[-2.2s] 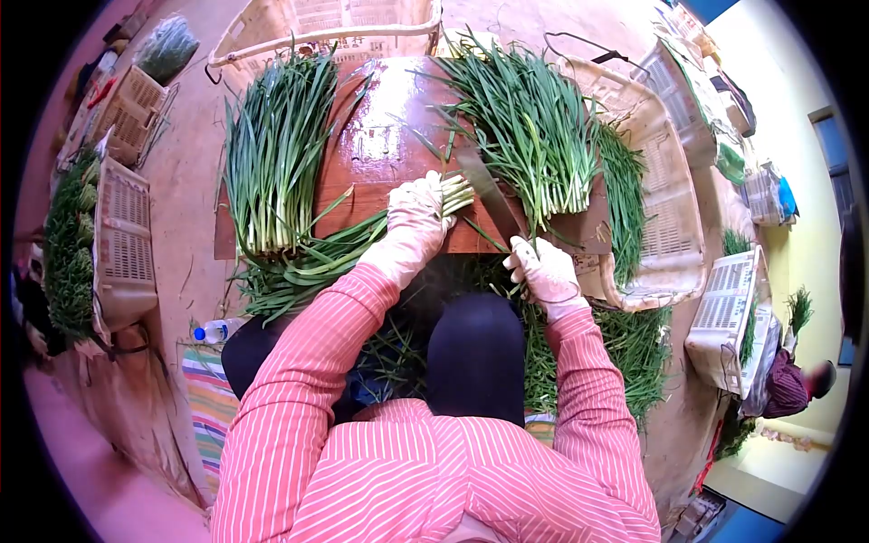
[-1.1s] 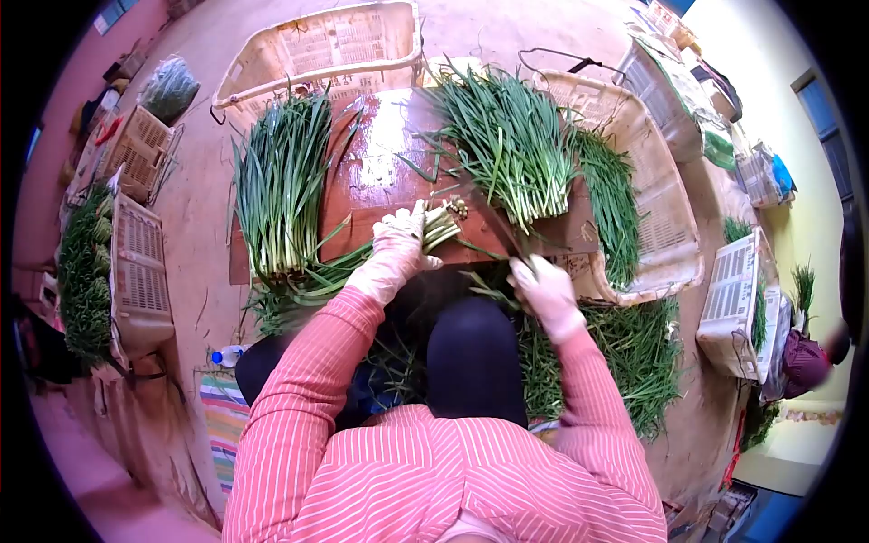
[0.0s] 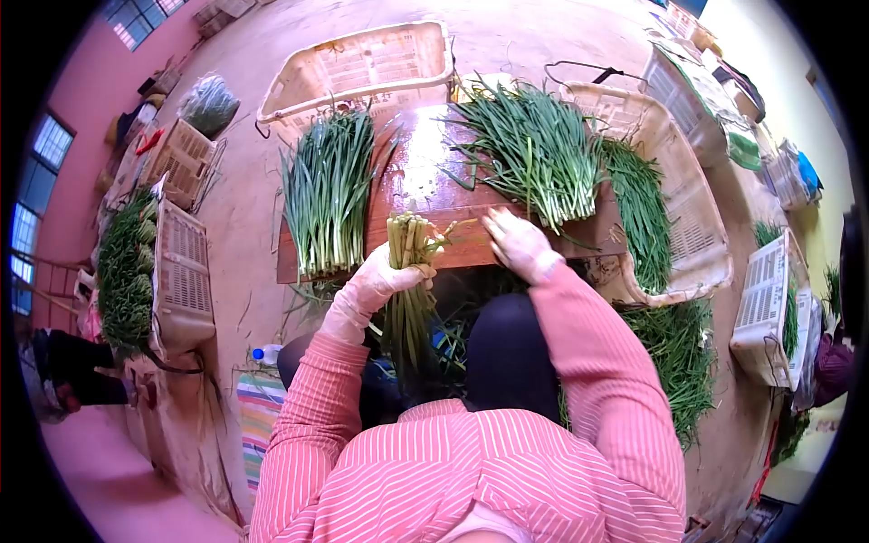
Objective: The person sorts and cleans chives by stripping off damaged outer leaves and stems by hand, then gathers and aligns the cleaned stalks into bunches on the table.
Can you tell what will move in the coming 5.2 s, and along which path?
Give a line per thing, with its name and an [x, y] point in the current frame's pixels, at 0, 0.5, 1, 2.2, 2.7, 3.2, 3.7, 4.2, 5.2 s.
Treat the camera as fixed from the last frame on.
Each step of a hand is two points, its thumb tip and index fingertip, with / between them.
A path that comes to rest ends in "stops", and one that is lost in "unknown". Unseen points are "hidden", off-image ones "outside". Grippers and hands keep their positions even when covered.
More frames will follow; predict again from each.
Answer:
large bunch of uncleaned chives: [409, 310] [428, 339] [421, 97] [442, 177] [449, 182] [449, 182] [449, 182] [449, 182] [440, 172]
small bunch of cleaned chives: hidden hidden hidden hidden [372, 250] [365, 247] [392, 251] [398, 248] [384, 235]
left hand: [428, 273]/[432, 246] [463, 328]/[474, 320] [258, 215]/[280, 187] [375, 237]/[391, 251] [399, 257]/[424, 265] [382, 249]/[394, 251] [408, 271]/[422, 276] [411, 272]/[425, 277] [390, 241]/[415, 244]
right hand: [493, 242]/[487, 218] [435, 294]/[427, 259] [527, 139]/[518, 94] [444, 240]/[445, 248] [402, 298]/[399, 304] [456, 278]/[476, 284] [415, 315]/[420, 314] [417, 305]/[420, 311] [451, 247]/[440, 236]

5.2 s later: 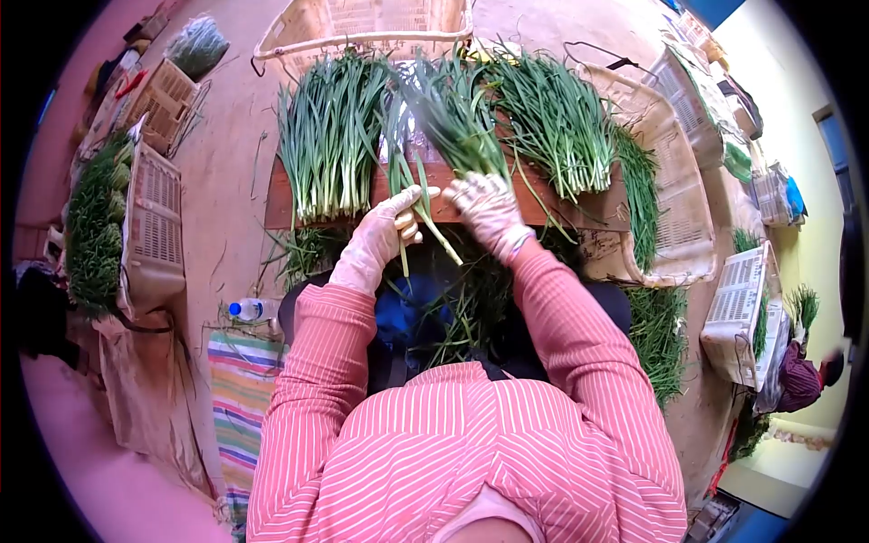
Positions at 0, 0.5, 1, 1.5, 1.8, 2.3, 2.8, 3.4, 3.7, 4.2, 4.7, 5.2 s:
large bunch of uncleaned chives: [459, 125] [482, 125] stops
small bunch of cleaned chives: [405, 179] [411, 179] [412, 187] [393, 190] [397, 197] [403, 188] [387, 177] [409, 185] [387, 173] [418, 181] [430, 189] [415, 205]
left hand: [412, 186]/[436, 193] [420, 190]/[437, 198] [428, 204]/[437, 208] [414, 201]/[423, 200] [416, 207]/[426, 209] [421, 202]/[432, 208] [405, 186]/[416, 188] [431, 200]/[440, 211] [409, 189]/[419, 202] [436, 190]/[451, 197] [446, 211]/[456, 213] [428, 227]/[436, 236]
right hand: [468, 201]/[455, 189] [435, 242]/[438, 274] [440, 266]/[443, 279] [503, 180]/[511, 170] [481, 221]/[500, 205] [459, 228]/[472, 221] [443, 228]/[452, 211] [430, 241]/[433, 242] [496, 226]/[501, 228] [499, 189]/[506, 186] [458, 234]/[452, 242] [543, 152]/[543, 153]

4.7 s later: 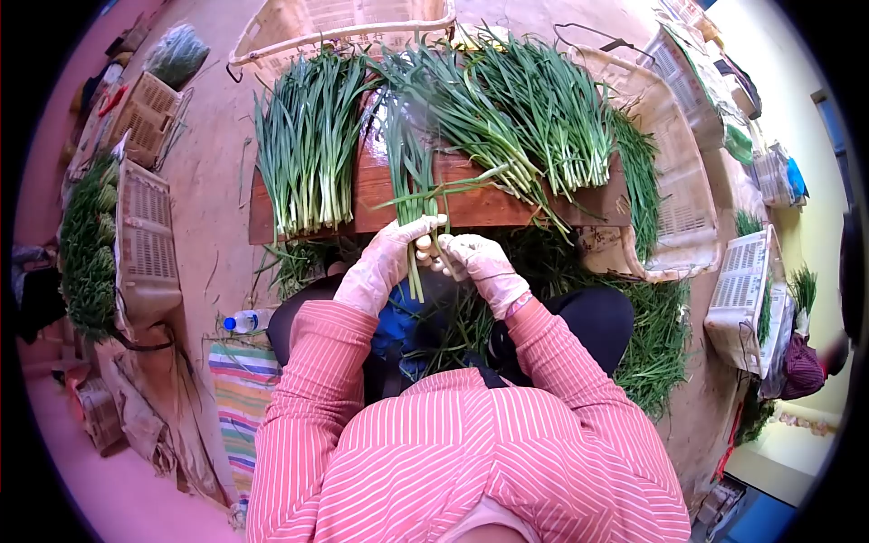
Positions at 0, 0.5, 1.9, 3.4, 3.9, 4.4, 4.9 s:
small bunch of cleaned chives: [413, 197] [397, 216] [372, 180] [403, 210] [352, 190] [393, 218] [380, 213]
left hand: [431, 219]/[443, 220] [411, 240]/[421, 248] [400, 194]/[418, 183] [425, 235]/[436, 241] [367, 216]/[403, 193] [428, 236]/[438, 228] [416, 231]/[426, 223]
right hand: [445, 244]/[439, 252] [535, 147]/[535, 147] [511, 165]/[527, 163] [415, 270]/[422, 281] [531, 183]/[554, 189] [448, 288]/[452, 299] [485, 274]/[500, 283]

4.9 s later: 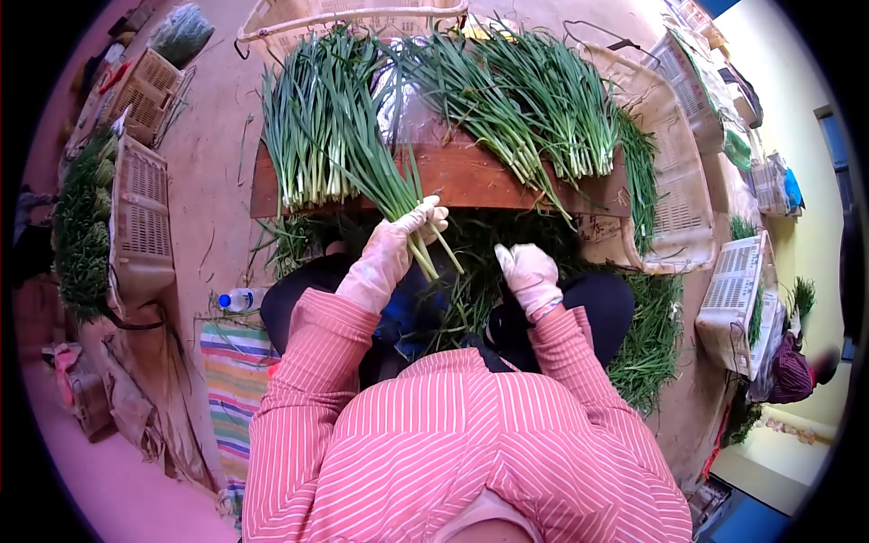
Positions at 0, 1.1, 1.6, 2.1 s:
small bunch of cleaned chives: [390, 187] [377, 95] [409, 129] [415, 152]
left hand: [425, 207]/[434, 201] [435, 116]/[438, 111] [432, 134]/[445, 133] [435, 161]/[451, 159]
right hand: [489, 255]/[503, 265] [458, 253]/[462, 269] [466, 232]/[468, 241] [458, 220]/[455, 230]

